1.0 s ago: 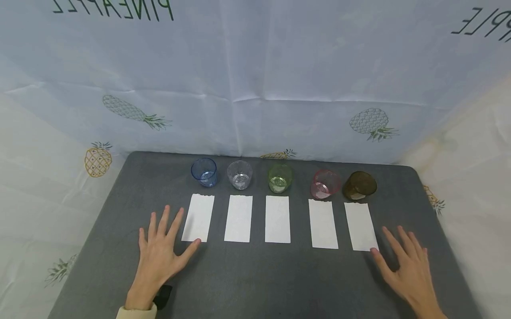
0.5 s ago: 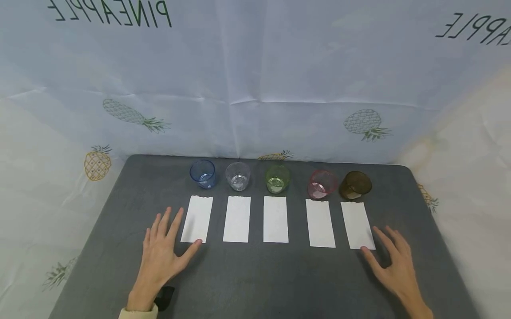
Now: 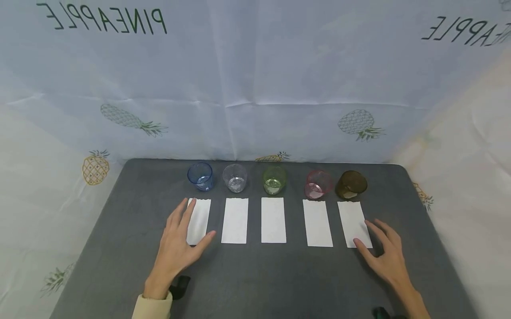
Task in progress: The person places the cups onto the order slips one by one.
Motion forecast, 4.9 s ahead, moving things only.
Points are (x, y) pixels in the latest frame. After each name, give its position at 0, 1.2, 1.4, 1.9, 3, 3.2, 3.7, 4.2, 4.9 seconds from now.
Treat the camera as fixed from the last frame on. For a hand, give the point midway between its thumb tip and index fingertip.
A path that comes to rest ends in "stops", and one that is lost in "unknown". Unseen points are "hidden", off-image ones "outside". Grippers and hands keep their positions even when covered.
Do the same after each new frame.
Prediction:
amber glass cup: (351, 185) (351, 185) (351, 185) (351, 185) (356, 183) (357, 184) (365, 187) (368, 197) (373, 207)
left hand: (202, 218) (314, 193) (333, 187) (357, 179) (356, 181) (357, 183) (367, 186) (373, 197) (378, 207)

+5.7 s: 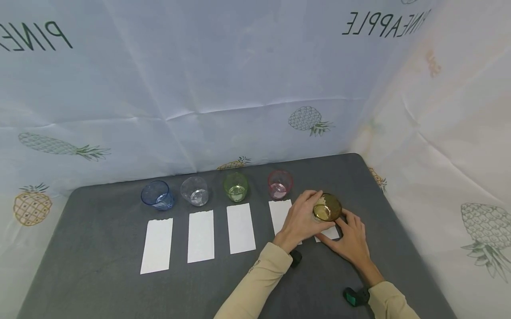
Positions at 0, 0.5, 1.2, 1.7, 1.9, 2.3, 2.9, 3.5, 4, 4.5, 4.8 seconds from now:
left hand: (330, 208) (329, 210) (329, 210) (331, 209) (331, 209) (331, 209) (331, 208) (314, 195) (292, 182) (285, 180) (283, 181)
right hand: (325, 227) (325, 227) (325, 227) (326, 229) (326, 229) (326, 229) (334, 234) (329, 230) (293, 231) (285, 227) (286, 226)

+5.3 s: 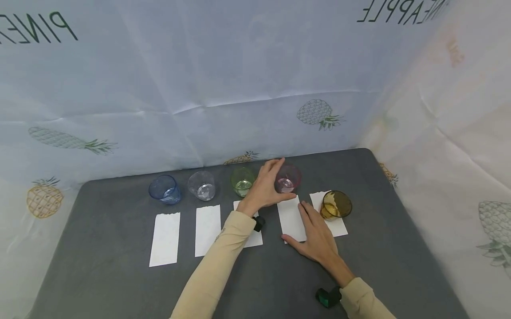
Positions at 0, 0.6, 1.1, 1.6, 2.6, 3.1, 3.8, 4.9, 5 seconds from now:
pink glass cup: (287, 180) (288, 179) (287, 178) (287, 177) (293, 188) (297, 198) (296, 206) (295, 210) (295, 210)
left hand: (291, 178) (292, 176) (290, 176) (290, 175) (298, 188) (302, 198) (301, 206) stops

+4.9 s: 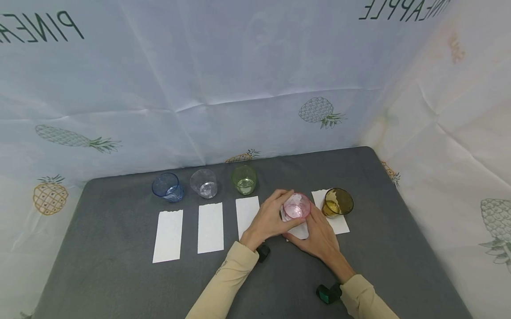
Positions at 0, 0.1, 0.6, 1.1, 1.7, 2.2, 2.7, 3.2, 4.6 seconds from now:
left hand: (301, 207) (301, 207) (301, 207) (300, 207) (288, 197) (260, 184) (247, 179) stops
right hand: (294, 219) (294, 220) (294, 220) (297, 229) (304, 235) (287, 234) (257, 230) (245, 227) (249, 224)

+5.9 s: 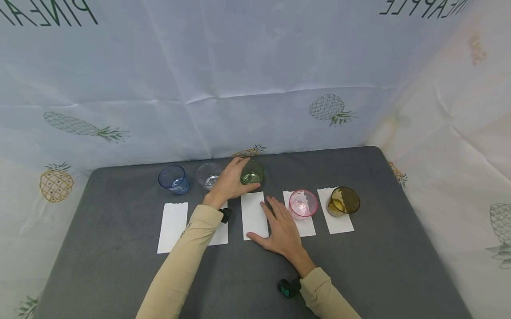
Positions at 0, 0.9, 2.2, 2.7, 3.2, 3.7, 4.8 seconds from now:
green glass cup: (252, 174) (253, 173) (253, 193) (251, 202) (252, 205) stops
left hand: (254, 171) (256, 170) (256, 192) (255, 201) stops

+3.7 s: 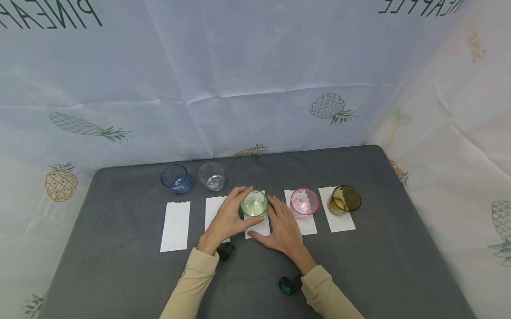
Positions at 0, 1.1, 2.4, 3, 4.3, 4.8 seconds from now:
left hand: (257, 204) (258, 203) (245, 196) (221, 183) (212, 175) (213, 176)
right hand: (257, 219) (257, 219) (259, 222) (228, 224) (215, 228) (216, 226)

